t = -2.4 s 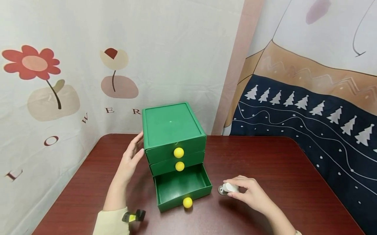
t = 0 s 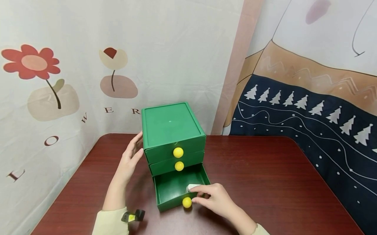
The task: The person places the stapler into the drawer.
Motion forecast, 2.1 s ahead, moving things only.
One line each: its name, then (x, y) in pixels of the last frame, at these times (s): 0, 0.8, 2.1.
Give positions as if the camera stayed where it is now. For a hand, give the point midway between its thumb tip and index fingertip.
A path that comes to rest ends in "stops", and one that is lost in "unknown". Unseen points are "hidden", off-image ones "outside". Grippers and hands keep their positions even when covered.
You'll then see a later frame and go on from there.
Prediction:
green drawer with yellow knob: (182, 191) (182, 191) (177, 175)
right hand: (186, 197) (180, 205) (173, 179)

